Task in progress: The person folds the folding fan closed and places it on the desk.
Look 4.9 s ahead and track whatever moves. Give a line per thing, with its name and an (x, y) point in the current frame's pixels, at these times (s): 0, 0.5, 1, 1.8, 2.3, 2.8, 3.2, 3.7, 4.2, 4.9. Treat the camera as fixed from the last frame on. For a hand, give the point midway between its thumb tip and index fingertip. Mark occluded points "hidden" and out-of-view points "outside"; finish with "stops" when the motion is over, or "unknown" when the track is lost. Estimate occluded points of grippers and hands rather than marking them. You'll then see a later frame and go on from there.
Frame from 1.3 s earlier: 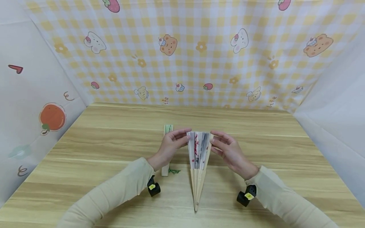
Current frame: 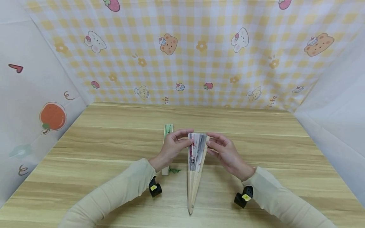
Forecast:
white folding fan with red blossoms: (195, 168) (195, 169) (195, 168) (194, 167) (194, 167) (195, 168) (196, 168) (198, 165) (198, 155) (197, 146)
left hand: (191, 137) (192, 137) (193, 137) (194, 137) (194, 136) (196, 137) (195, 135) (197, 134) (197, 124) (196, 118)
right hand: (205, 139) (204, 138) (204, 137) (204, 136) (202, 137) (202, 136) (203, 136) (202, 134) (201, 124) (199, 118)

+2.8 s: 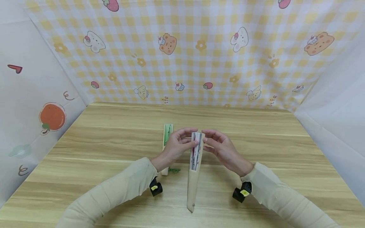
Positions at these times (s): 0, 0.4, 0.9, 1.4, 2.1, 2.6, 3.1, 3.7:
white folding fan with red blossoms: (194, 168) (195, 168) (197, 165) (198, 155) (197, 146) (196, 147) stops
left hand: (195, 137) (195, 135) (196, 134) (197, 124) (195, 118) (195, 122) (193, 125) (191, 126)
right hand: (202, 136) (203, 136) (202, 134) (201, 124) (198, 118) (198, 122) (197, 124) (196, 126)

